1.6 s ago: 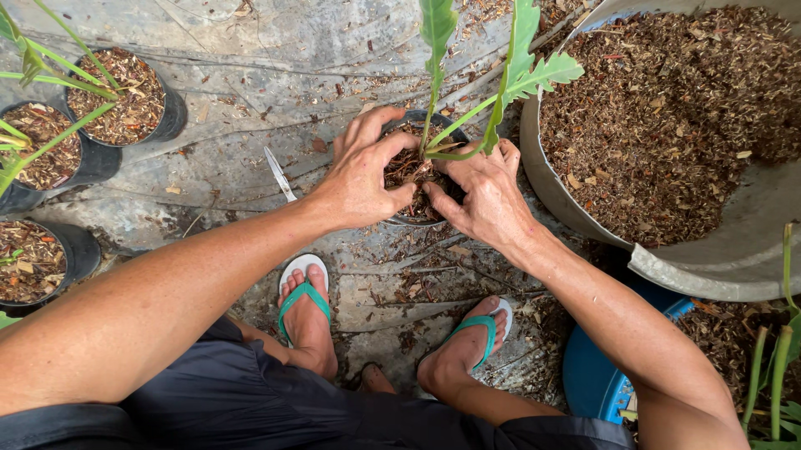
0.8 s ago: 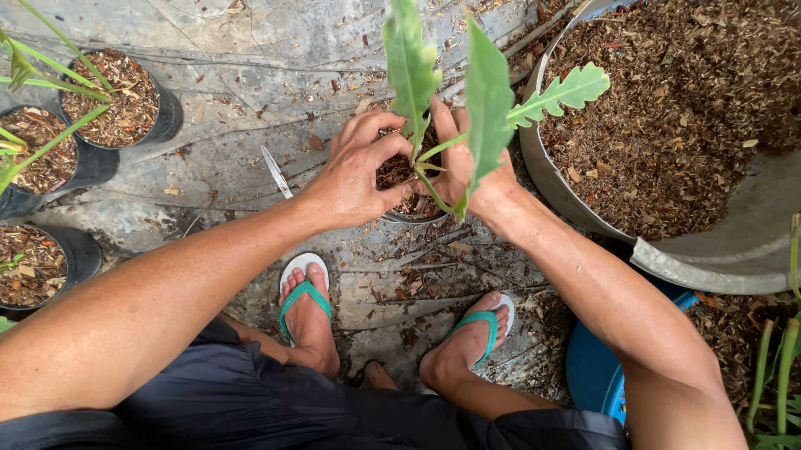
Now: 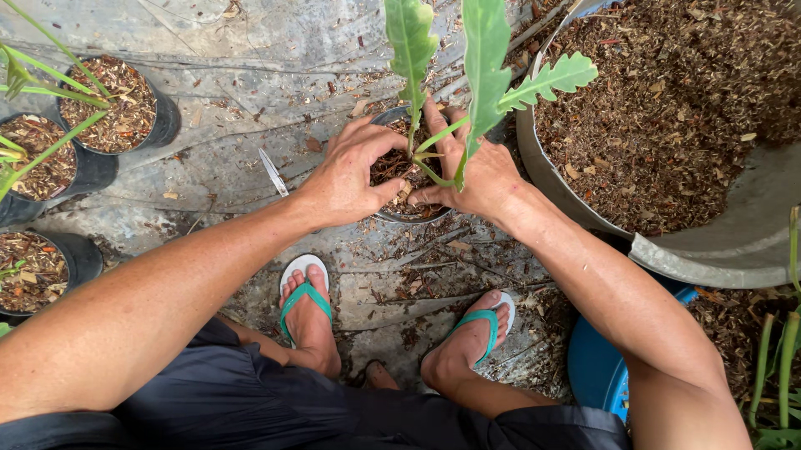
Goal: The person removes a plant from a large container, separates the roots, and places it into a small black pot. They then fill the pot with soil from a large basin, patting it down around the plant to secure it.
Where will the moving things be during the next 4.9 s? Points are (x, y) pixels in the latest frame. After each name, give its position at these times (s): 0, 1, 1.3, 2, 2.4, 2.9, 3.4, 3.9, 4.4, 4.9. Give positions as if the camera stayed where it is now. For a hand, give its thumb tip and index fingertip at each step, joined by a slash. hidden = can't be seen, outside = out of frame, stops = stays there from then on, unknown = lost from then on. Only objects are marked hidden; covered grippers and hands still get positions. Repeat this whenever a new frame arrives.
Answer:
small black pot with a green leafy plant: (412, 166) (403, 171) (398, 171) (390, 181) (385, 181) stops
left hand: (401, 188)/(404, 148) (397, 195)/(396, 152) (382, 198)/(386, 165) (382, 211)/(377, 172) (377, 210)/(375, 170) (378, 210)/(373, 173) (374, 214)/(371, 177) (374, 214)/(371, 178) (373, 211)/(369, 176) (373, 209)/(373, 171)
right hand: (415, 209)/(434, 96) (425, 190)/(438, 108) (575, 88)/(582, 75) (510, 139)/(510, 116) (559, 200)/(542, 176) (663, 122)/(671, 100) (522, 127)/(523, 91) (554, 191)/(535, 167) (585, 147)/(577, 129) (575, 189)/(554, 169)

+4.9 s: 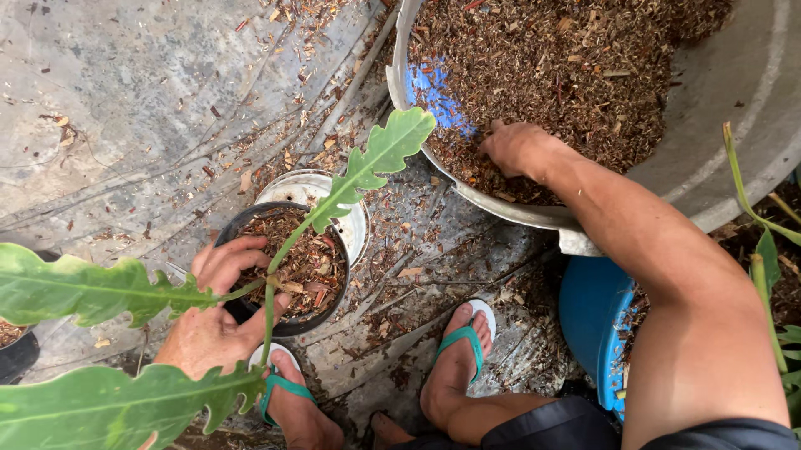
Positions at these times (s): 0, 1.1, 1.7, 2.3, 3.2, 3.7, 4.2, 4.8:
small black pot with a green leafy plant: (282, 267) (296, 256) (297, 253) (300, 250) (296, 251) (289, 252) (282, 264) (282, 267)
left hand: (285, 304)/(267, 266) (269, 301)/(272, 259) (275, 286)/(280, 264) (277, 284)/(284, 259) (271, 280)/(271, 253) (257, 278)/(262, 267) (263, 281)/(262, 268) (261, 289)/(258, 266)
right hand: (508, 164)/(481, 148) (493, 139)/(484, 120) (335, 209)/(313, 179) (304, 257)/(260, 232) (318, 245)/(278, 230) (422, 116)/(413, 104) (561, 55)/(579, 6) (561, 95)/(575, 61)

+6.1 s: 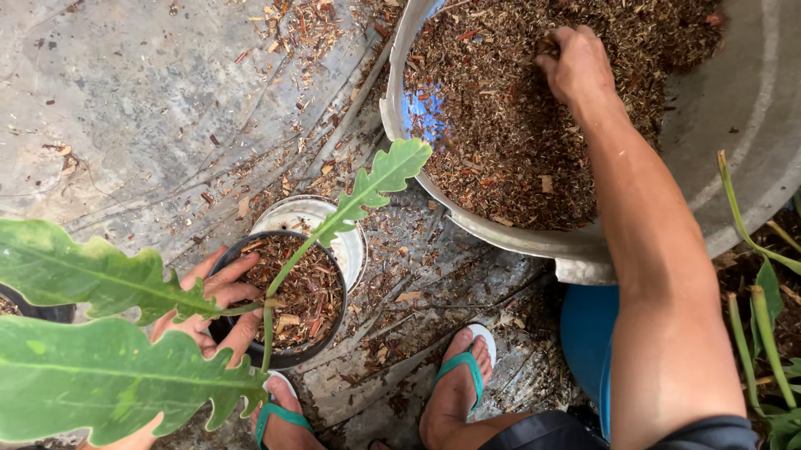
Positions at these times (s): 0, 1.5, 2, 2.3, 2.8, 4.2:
left hand: (256, 316)/(258, 298) (273, 318)/(265, 259) (285, 313)/(270, 259) (285, 311)/(274, 259) (280, 310)/(275, 268) (270, 311)/(269, 274)
right hand: (533, 67)/(545, 53) (460, 194)/(453, 178) (341, 289)/(313, 248) (344, 296)/(306, 274) (325, 246)/(301, 227) (319, 252)/(287, 249)

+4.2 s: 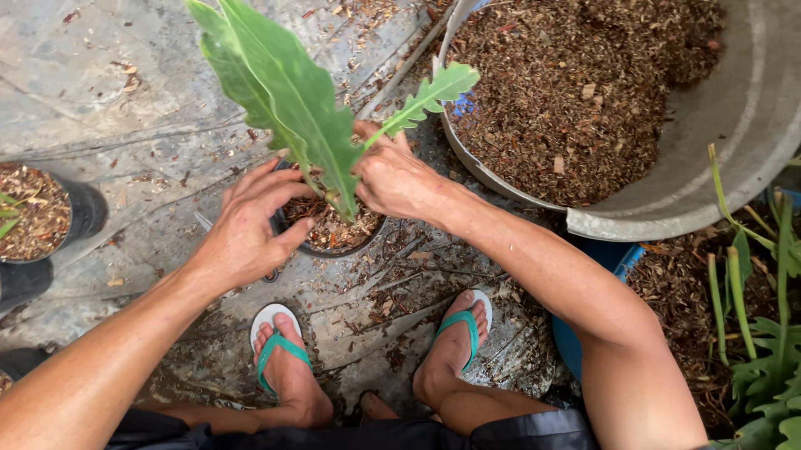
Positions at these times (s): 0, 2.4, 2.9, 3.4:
left hand: (307, 226)/(311, 194) (270, 224)/(248, 192) (292, 251)/(276, 211) (302, 256)/(291, 219)

